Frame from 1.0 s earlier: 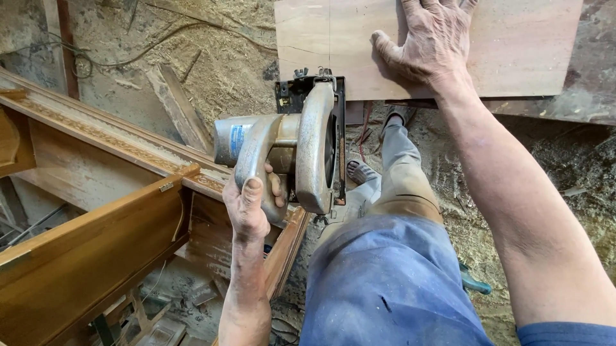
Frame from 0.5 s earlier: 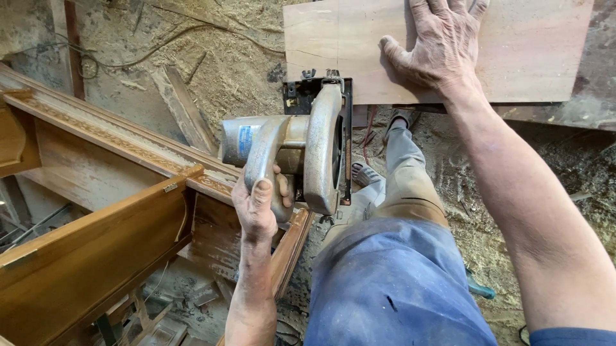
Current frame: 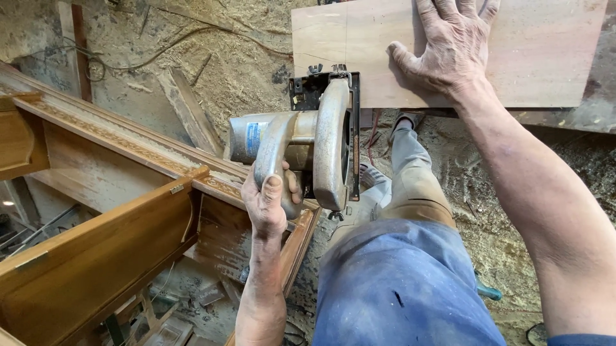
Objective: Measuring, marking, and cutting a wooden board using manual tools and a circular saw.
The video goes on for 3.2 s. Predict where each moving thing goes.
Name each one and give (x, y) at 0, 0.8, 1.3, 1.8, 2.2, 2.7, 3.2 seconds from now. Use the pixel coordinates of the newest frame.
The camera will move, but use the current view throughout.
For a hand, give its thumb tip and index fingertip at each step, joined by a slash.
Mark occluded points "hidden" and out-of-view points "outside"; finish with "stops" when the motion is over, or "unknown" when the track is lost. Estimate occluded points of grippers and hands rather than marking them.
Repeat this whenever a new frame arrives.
silver circular saw: (304, 142) (303, 126) (299, 114) (299, 95) (300, 74) (301, 57) (299, 40)
left hand: (275, 179)/(286, 167) (271, 161)/(284, 151) (268, 144)/(281, 137) (264, 125)/(278, 119) (261, 103)/(272, 99) (235, 74)/(263, 77) (231, 51)/(260, 57)
right hand: (393, 48)/outside (390, 51)/outside (391, 53)/outside (391, 53)/outside (389, 54)/(414, 3) stops

